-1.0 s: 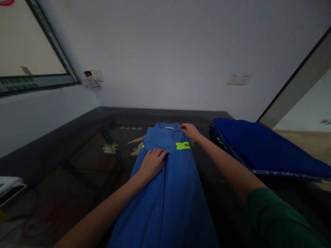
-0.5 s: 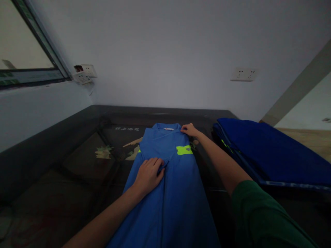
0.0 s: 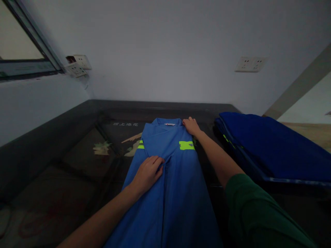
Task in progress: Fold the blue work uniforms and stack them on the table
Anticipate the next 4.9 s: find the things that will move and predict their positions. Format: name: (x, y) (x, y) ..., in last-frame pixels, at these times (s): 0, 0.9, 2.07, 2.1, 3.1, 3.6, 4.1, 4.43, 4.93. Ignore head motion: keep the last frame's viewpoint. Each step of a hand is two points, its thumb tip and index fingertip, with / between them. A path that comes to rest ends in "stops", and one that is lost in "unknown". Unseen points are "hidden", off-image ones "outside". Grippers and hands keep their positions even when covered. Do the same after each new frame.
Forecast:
light blue work shirt with neon stripes: (165, 173) (167, 178) (168, 180) (168, 180) (165, 180) (164, 176) (167, 174) (168, 174) (169, 176)
left hand: (161, 167)/(164, 165) (161, 169)/(165, 164) (167, 174)/(166, 169) (167, 174)/(168, 167) (175, 169)/(176, 158) (176, 171)/(178, 156) stops
right hand: (184, 123)/(183, 124) (175, 161)/(169, 163) (168, 156)/(165, 155) (168, 156)/(165, 154) (181, 147)/(182, 138) (186, 145)/(189, 139) (174, 135)/(178, 129) (179, 130)/(184, 126) (187, 132)/(189, 126)

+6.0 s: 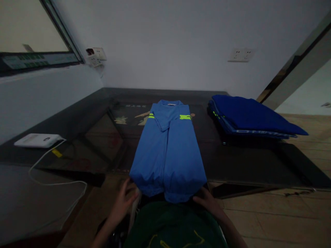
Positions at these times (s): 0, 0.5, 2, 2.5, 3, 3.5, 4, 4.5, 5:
light blue work shirt with neon stripes: (169, 148) (169, 148) hidden (194, 128) (174, 131) (172, 138) (172, 137) (172, 138) (172, 133)
right hand: (192, 196)/(190, 185) (193, 198)/(190, 193) unknown

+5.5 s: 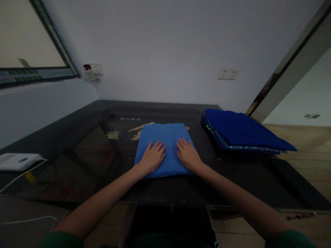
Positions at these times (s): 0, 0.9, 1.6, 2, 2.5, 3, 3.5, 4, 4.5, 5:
light blue work shirt with neon stripes: (165, 149) (167, 153) (167, 153) (167, 152) (164, 152) (216, 120) (247, 128) (246, 129) (244, 128) (247, 129)
left hand: (164, 154)/(166, 147) (158, 180)/(161, 162) (149, 154)/(157, 153) (146, 130)/(147, 131) (149, 131)/(147, 126) (188, 101)/(187, 97) (219, 113)/(212, 109) (216, 121)/(218, 115) (244, 138)/(243, 131) (233, 136)/(232, 131)
right hand: (177, 152)/(176, 144) (199, 164)/(198, 156) (202, 163)/(202, 164) (194, 153)/(194, 146) (191, 153)/(189, 140) (248, 116)/(244, 102) (277, 132)/(273, 124) (278, 133)/(271, 128) (248, 130)/(246, 126) (243, 131)/(240, 128)

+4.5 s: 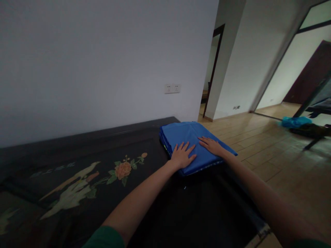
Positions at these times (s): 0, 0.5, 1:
left hand: (197, 154)/(195, 145) (187, 156)/(186, 148) (130, 189)/(135, 188)
right hand: (200, 142)/(197, 137) (195, 145)/(193, 141) (152, 173)/(151, 175)

